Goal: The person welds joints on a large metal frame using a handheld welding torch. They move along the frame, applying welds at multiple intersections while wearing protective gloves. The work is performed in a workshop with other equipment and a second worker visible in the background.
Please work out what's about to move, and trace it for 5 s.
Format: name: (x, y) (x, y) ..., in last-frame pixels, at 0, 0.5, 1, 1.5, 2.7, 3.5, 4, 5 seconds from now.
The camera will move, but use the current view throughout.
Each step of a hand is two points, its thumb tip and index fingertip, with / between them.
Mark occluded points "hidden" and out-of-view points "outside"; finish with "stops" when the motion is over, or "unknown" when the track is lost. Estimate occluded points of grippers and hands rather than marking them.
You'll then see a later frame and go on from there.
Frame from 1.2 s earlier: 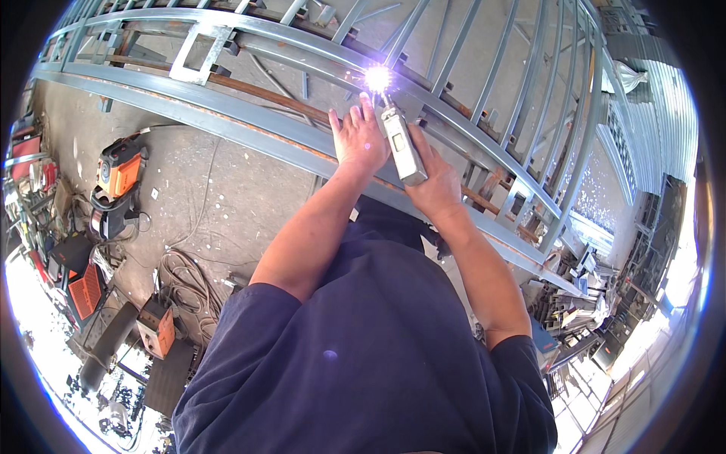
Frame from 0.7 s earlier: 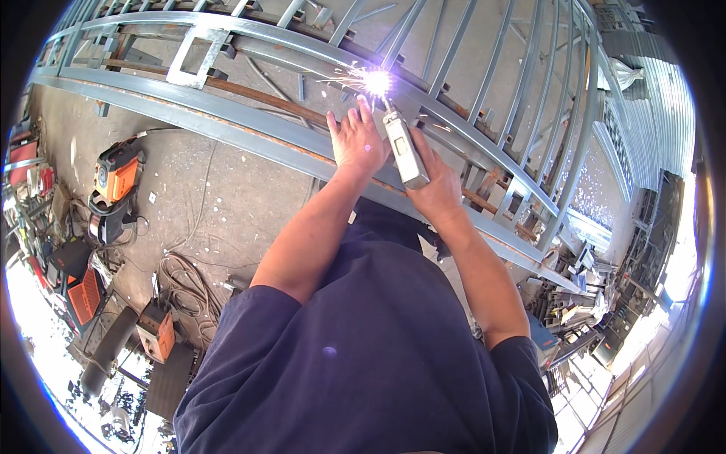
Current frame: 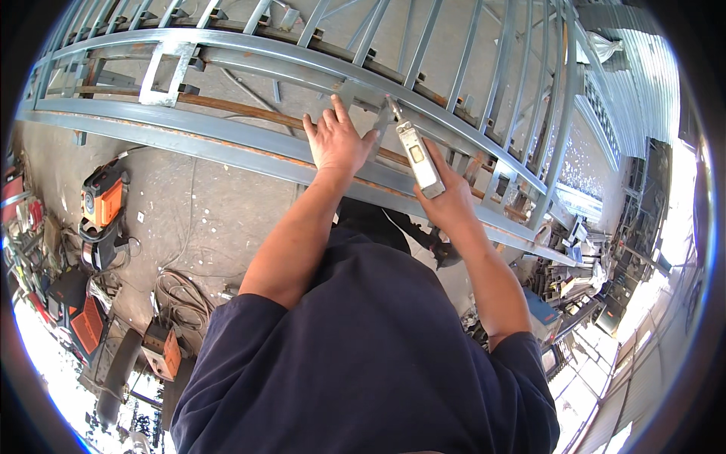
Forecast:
silver handheld welding torch: (419, 159) (414, 159) (418, 160) (421, 162) (406, 124) (402, 125) (406, 127) (442, 153)
black sleeved torch cable: (429, 239) (423, 239) (422, 239) (421, 240) (479, 205) (480, 202) (482, 202) (491, 217)
left hand: (373, 133)/(331, 95) (376, 133)/(332, 96) (374, 133)/(332, 95) (375, 133)/(332, 96) (210, 128)/(185, 168) stops
right hand: (417, 188)/(428, 137) (413, 185)/(423, 140) (417, 190)/(427, 139) (419, 187)/(429, 142) (426, 151)/(400, 136) (421, 152)/(394, 134) (424, 153)/(397, 133) (460, 177)/(441, 159)

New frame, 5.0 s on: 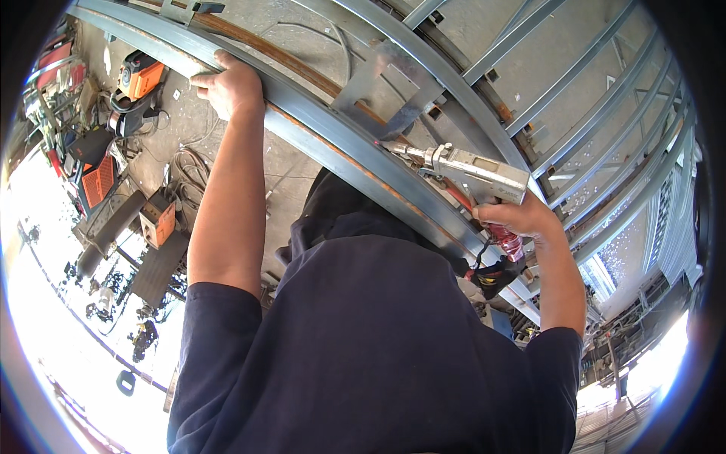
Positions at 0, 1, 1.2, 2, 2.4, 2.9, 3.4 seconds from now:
silver handheld welding torch: (476, 174) (480, 177) (481, 177) (561, 214) (574, 365) (564, 422) (587, 412)
black sleeved torch cable: (482, 276) (483, 279) (483, 279) (453, 299) (405, 268) (401, 295) (463, 324)
left hand: (221, 50)/(190, 83) (219, 51)/(186, 83) (220, 50)/(186, 84) (228, 50)/(197, 80) (261, 85)/(252, 79) (377, 228)/(372, 218) (426, 281)/(425, 271)
right hand: (478, 214)/(473, 177) (477, 217)/(472, 180) (477, 218)/(473, 181) (538, 258)/(538, 221) (545, 363)/(562, 336) (551, 439)/(573, 417) (584, 423)/(597, 409)

